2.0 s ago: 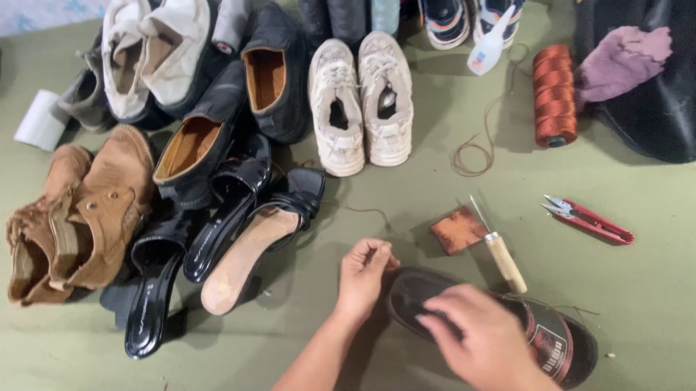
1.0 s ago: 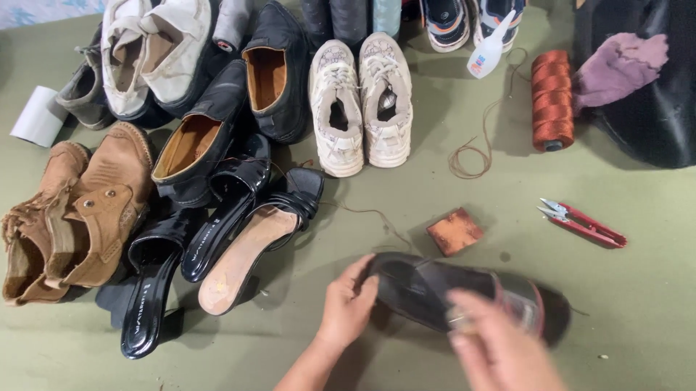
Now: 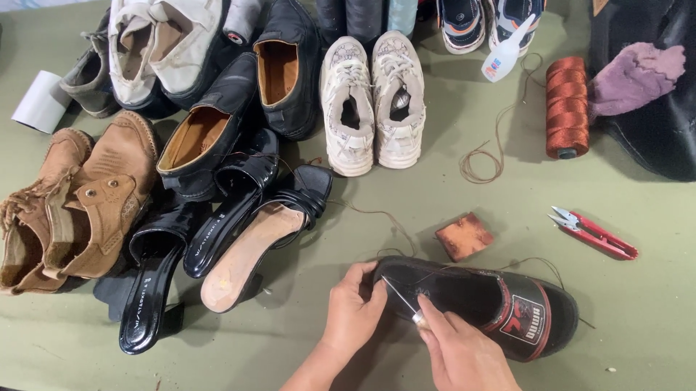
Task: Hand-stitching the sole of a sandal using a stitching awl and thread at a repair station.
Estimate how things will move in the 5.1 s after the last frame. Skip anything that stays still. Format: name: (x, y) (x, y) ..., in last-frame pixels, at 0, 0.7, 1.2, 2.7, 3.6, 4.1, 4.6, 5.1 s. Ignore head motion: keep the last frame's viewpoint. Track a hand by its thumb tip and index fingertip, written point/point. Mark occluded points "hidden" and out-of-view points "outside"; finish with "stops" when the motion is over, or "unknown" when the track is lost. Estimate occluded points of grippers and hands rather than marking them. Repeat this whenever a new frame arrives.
wooden-handled stitching awl: (420, 319) (421, 315) (420, 313) (404, 295) (401, 299) (406, 312) (409, 346) (405, 340)
brown stitching thread: (412, 245) (412, 245) (412, 245) (412, 245) (412, 245) (412, 245) (364, 281) (366, 286)
left hand: (381, 281)/(382, 268) (383, 281)/(382, 267) (382, 281)/(382, 268) (381, 285)/(373, 268) (380, 284)/(376, 271) (375, 287)/(377, 276) (346, 282)/(355, 293) (359, 287)/(370, 283)
right hand: (425, 335)/(422, 297) (433, 334)/(419, 301) (432, 334)/(418, 303) (409, 314)/(403, 287) (402, 310)/(397, 282) (409, 322)/(405, 288) (419, 356)/(407, 321) (416, 350)/(405, 320)

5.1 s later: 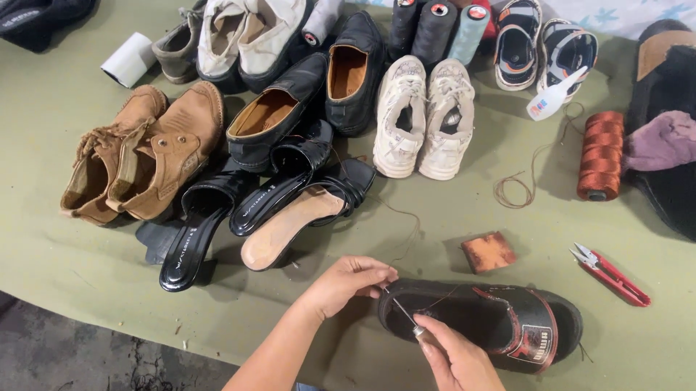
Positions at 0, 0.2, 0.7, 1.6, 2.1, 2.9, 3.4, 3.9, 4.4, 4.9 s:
black slide sandal with red-trimmed strap: (481, 321) (480, 322) (481, 322) (480, 320) (482, 317) (490, 319) (493, 315) stops
wooden-handled stitching awl: (420, 331) (419, 333) (419, 331) (427, 332) (431, 328) (436, 324) (435, 322) (434, 322) stops
brown stitching thread: (389, 277) (388, 280) (391, 275) (387, 256) (401, 254) (401, 254) (403, 261) (403, 262) (403, 262) (405, 242)
left hand: (386, 273)/(396, 274) (389, 279)/(392, 278) (397, 276)/(393, 279) (379, 264)/(370, 248) (407, 302)/(408, 266) (391, 271)/(392, 263) (409, 292)/(399, 273) (407, 291)/(399, 273) (406, 289)/(397, 271) (424, 308)/(439, 265)
right hand: (427, 346)/(419, 317) (426, 346)/(419, 317) (426, 345)/(418, 317) (437, 342)/(422, 318) (440, 338)/(425, 313) (446, 333)/(430, 310) (440, 329)/(427, 309) (437, 335)/(428, 308) (436, 334)/(428, 308) (436, 342)/(430, 313)

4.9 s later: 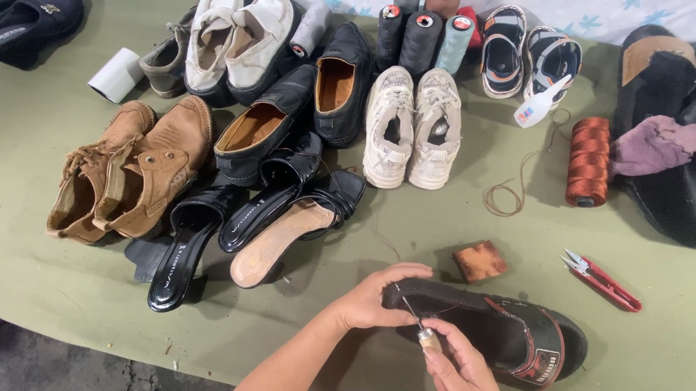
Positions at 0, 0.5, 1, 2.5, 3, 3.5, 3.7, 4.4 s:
black slide sandal with red-trimmed strap: (486, 330) (488, 330) (500, 318) (504, 327) (505, 326) (508, 339) stops
wooden-handled stitching awl: (427, 338) (426, 336) (443, 298) (434, 312) (440, 311) (447, 318) (446, 323) (450, 324)
left hand: (415, 320)/(428, 276) (418, 313)/(430, 287) (407, 271)/(398, 251) (414, 263)/(418, 257) (418, 262)/(421, 262) (422, 264)/(425, 265) stops
right hand: (428, 353)/(422, 323) (428, 350)/(421, 320) (439, 307)/(434, 288) (427, 329)/(432, 301) (439, 335)/(443, 302) (445, 334)/(439, 309) (442, 340)/(441, 312) (450, 345)/(446, 313)

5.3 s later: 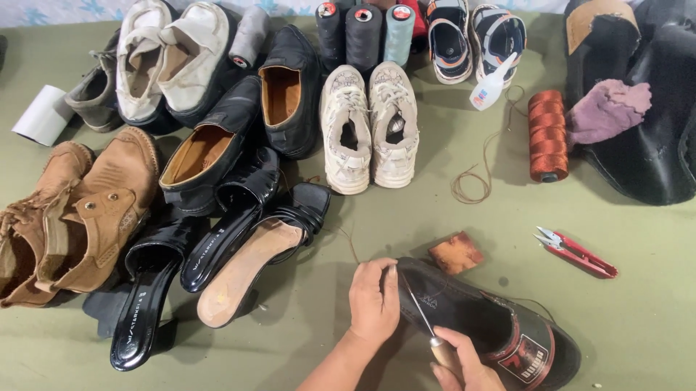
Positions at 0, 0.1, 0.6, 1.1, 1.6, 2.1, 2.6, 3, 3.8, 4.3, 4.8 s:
black slide sandal with red-trimmed strap: (484, 324) (484, 325) (482, 329) (480, 332) (482, 333) (482, 333) (474, 337) stops
wooden-handled stitching awl: (438, 345) (442, 346) (432, 342) (434, 340) (430, 343) (428, 340) (421, 352) (466, 354) (481, 268) stops
brown stitching thread: (378, 264) (380, 264) (398, 285) (400, 290) (402, 292) (401, 293) (390, 313) (389, 314) stops
orange-brown square wax block: (456, 254) (456, 254) (450, 261) (449, 269) stops
left hand: (390, 271)/(396, 265) (391, 271)/(396, 264) (398, 281)/(397, 285) (397, 286)/(393, 300) (397, 284)/(395, 291) (398, 288)/(398, 294) (386, 319)/(386, 322) (383, 314)/(380, 321) (375, 315)/(374, 318) (377, 318)/(377, 319) (376, 313)/(378, 313)
right hand: (438, 368)/(439, 329) (439, 367)/(441, 328) (431, 363)/(430, 327) (434, 361)/(433, 326) (431, 366)/(428, 330) (428, 361)/(425, 327) (424, 374)/(420, 334) (472, 379)/(465, 332) (414, 324)/(406, 323) (412, 312)/(416, 318) (408, 328)/(412, 335)

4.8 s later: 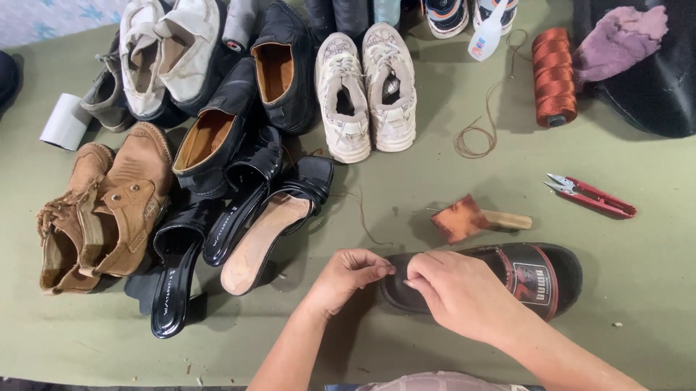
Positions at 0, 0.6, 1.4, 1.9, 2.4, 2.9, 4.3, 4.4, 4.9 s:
brown stitching thread: (398, 274) (397, 273) (346, 283) (459, 299) (389, 282) (361, 254) (387, 274) stops
left hand: (388, 270)/(390, 270) (393, 290)/(396, 293) (311, 250)/(324, 242) (330, 238)/(331, 229) (387, 279)/(390, 288) (351, 240)/(354, 251) (374, 257)/(377, 271) (377, 251)/(379, 268) (382, 243)/(383, 258)
right hand: (419, 279)/(423, 285) (409, 258)/(413, 262) (397, 305)/(395, 265) (505, 314)/(488, 315) (411, 313)/(406, 293) (407, 309)/(414, 292) (409, 305)/(415, 304) (409, 303)/(417, 306) (413, 300)/(423, 307)

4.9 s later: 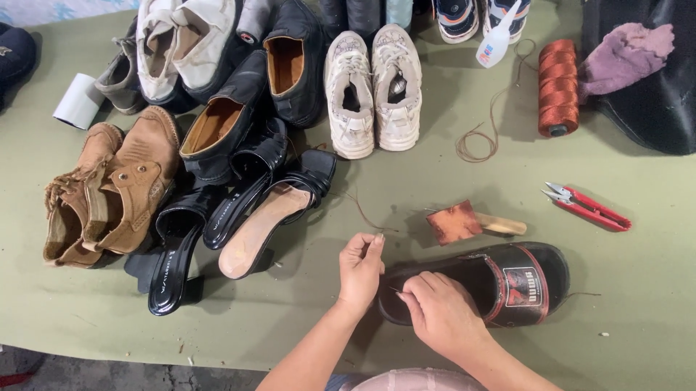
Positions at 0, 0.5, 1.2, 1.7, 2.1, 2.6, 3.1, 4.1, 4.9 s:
brown stitching thread: (386, 269) (388, 268) (393, 271) (388, 262) (390, 296) (395, 299) (386, 292) stops
left hand: (379, 237)/(379, 251) (379, 237)/(370, 250) (391, 232)/(386, 247) (377, 225)/(374, 235) (296, 226)/(299, 228) (148, 244)/(146, 245) unknown
right hand: (406, 294)/(415, 302) (403, 310)/(411, 314) (407, 293)/(410, 312) (406, 298)/(402, 308) (469, 329)/(461, 338) (615, 308)/(599, 332) (613, 309)/(591, 312) (557, 301)/(548, 287) (555, 294)/(557, 269)

